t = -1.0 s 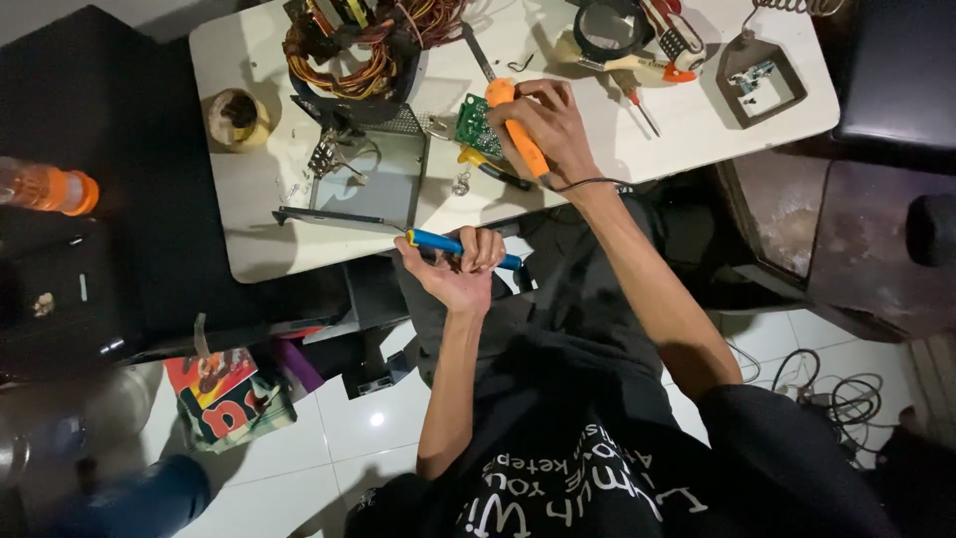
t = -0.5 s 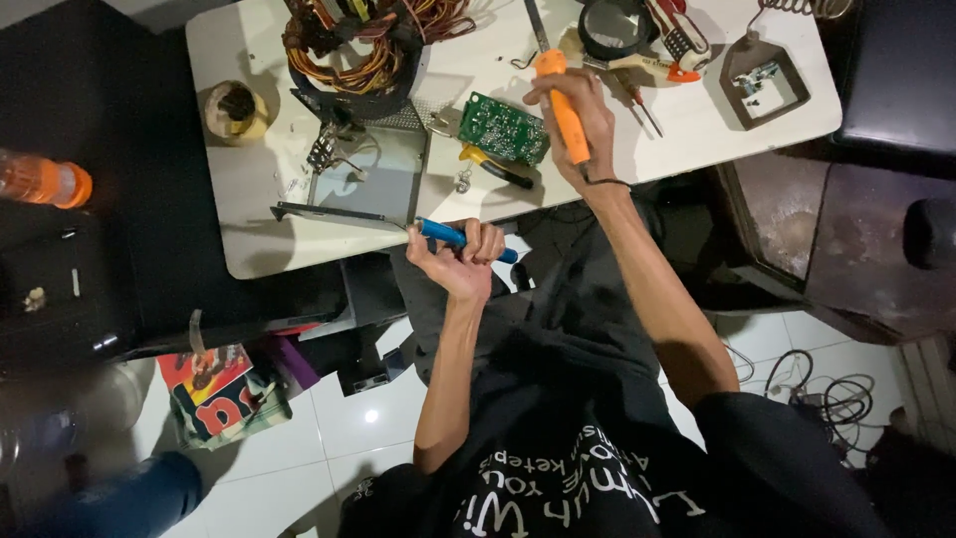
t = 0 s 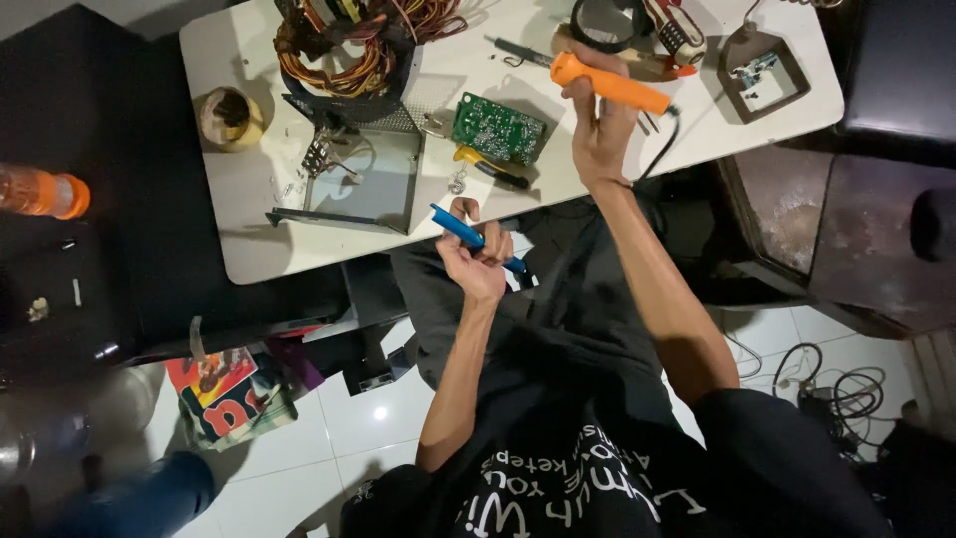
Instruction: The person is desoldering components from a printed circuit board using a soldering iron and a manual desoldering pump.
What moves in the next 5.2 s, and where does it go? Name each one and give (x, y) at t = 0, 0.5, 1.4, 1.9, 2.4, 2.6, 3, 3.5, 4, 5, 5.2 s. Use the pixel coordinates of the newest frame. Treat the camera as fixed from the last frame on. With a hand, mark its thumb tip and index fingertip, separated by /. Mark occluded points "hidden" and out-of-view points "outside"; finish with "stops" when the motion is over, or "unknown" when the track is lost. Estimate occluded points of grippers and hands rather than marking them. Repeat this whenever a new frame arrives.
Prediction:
blue desoldering pump: (476, 241) (442, 179) (441, 167) (441, 167) (442, 167) (442, 167) (442, 167) (435, 165) (405, 133) stops
left hand: (457, 233)/(476, 215) (473, 161)/(449, 132) (472, 149)/(453, 147) (472, 150)/(454, 147) (473, 149)/(455, 147) (473, 150)/(454, 146) (473, 148)/(453, 147) (464, 150)/(442, 134) (398, 127)/(398, 104) (416, 131)/(374, 109) (416, 132)/(372, 109)
right hand: (576, 80)/(570, 64) (601, 69)/(594, 71) (591, 69)/(587, 73) (590, 69)/(581, 65) (595, 63)/(587, 72) (596, 63)/(587, 74) (593, 60)/(586, 77) (599, 58)/(585, 65) (597, 60)/(585, 71) (595, 63)/(588, 77) (594, 64)/(587, 78)

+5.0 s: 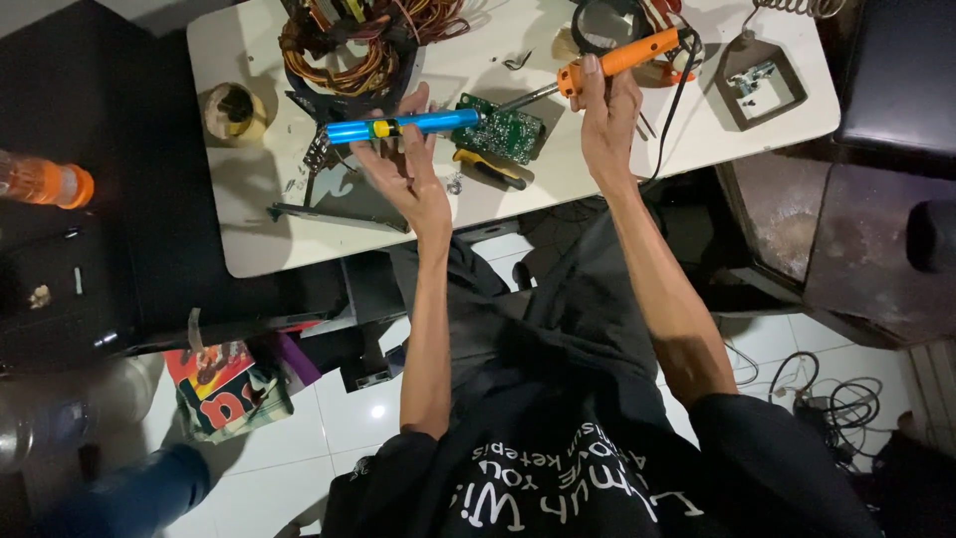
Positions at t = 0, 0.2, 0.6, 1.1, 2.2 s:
blue desoldering pump: (406, 126) (407, 125) (407, 127) (410, 132) (458, 249)
left hand: (414, 130)/(373, 108) (414, 131)/(371, 108) (415, 134)/(377, 112) (420, 135)/(383, 116) (466, 252)/(439, 221)
right hand: (591, 64)/(585, 79) (590, 65)/(584, 79) (591, 64)/(579, 74) (590, 64)/(580, 78) (593, 66)/(596, 36)

